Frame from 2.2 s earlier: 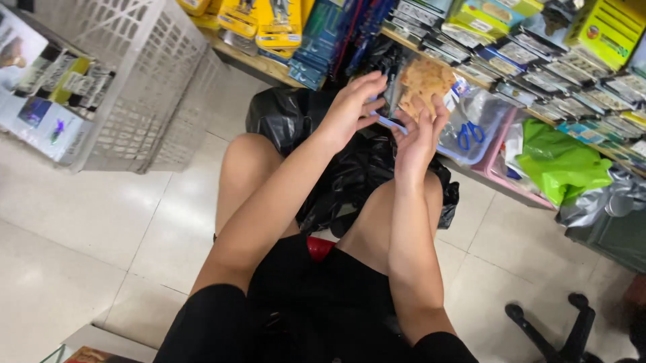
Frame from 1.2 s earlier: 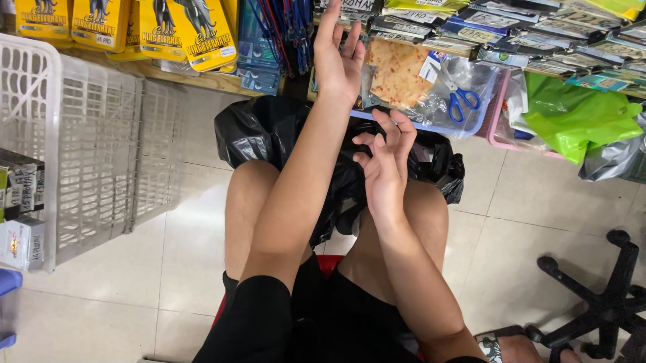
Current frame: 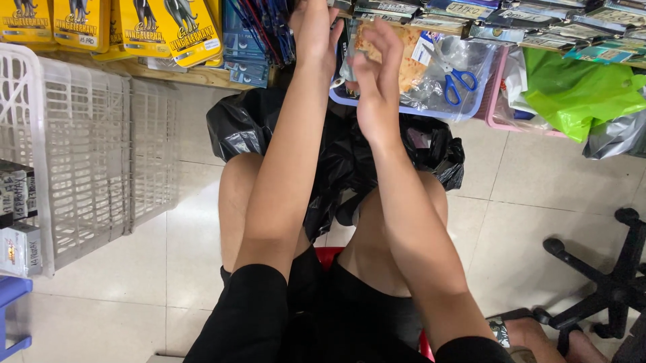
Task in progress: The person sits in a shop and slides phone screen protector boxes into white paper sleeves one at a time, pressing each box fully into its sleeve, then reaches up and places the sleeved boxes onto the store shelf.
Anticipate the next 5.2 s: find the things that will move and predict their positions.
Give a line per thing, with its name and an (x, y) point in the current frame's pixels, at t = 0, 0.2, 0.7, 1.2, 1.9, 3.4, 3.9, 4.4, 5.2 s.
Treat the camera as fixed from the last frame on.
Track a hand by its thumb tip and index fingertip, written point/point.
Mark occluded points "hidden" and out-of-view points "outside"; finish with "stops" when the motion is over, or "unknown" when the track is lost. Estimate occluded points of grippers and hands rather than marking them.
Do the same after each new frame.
Anti-Static screen protector box: hidden hidden (317, 58) (288, 136) hidden hidden hidden hidden (374, 333)
Anti-Static screen protector box: hidden hidden (317, 37) (309, 74) (269, 150) outside hidden hidden outside
left hand: outside outside (326, 47)/(317, 47) (302, 135)/(279, 119) (277, 177)/(273, 135) (222, 147)/(253, 102) (225, 144)/(232, 105) (258, 123)/(272, 98) (348, 359)/(405, 305)
right hand: (361, 55)/(381, 25) (372, 27)/outside (379, 23)/(380, 12) (323, 102)/(304, 87) (307, 179)/(301, 103) unknown

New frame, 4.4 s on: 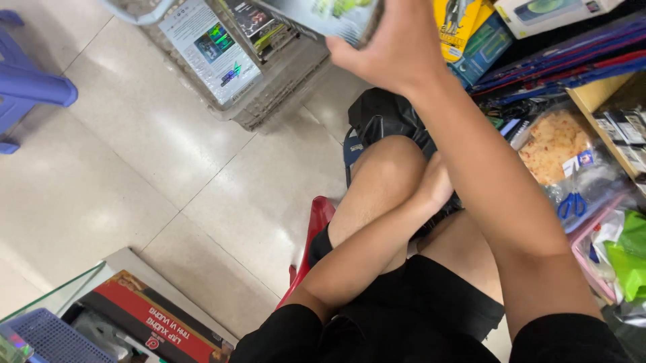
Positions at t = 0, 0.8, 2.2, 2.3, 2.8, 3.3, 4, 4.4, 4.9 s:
Anti-Static screen protector box: hidden outside outside outside outside outside outside (388, 343) (437, 317)
stack of white paper sleeves: hidden hidden hidden hidden outside outside outside (427, 339) (394, 357)
left hand: (456, 142)/(471, 135) (490, 353)/(524, 349) outside outside outside outside outside outside/(376, 313) (418, 313)/(448, 274)

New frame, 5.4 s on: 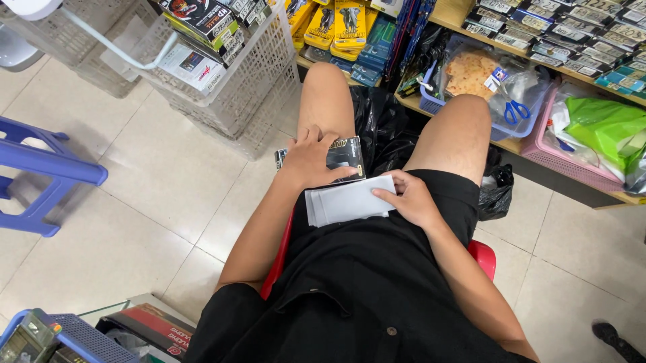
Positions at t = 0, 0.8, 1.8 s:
Anti-Static screen protector box: (321, 161) (321, 164) (325, 176)
stack of white paper sleeves: (349, 202) (333, 206) hidden
single white paper sleeve: hidden (386, 192) (387, 215)
left hand: (353, 179)/(335, 134) (366, 157)/(364, 137) (384, 243)/(415, 204)
right hand: (375, 192)/(377, 183) (413, 174)/(421, 164) (419, 214)/(427, 201)

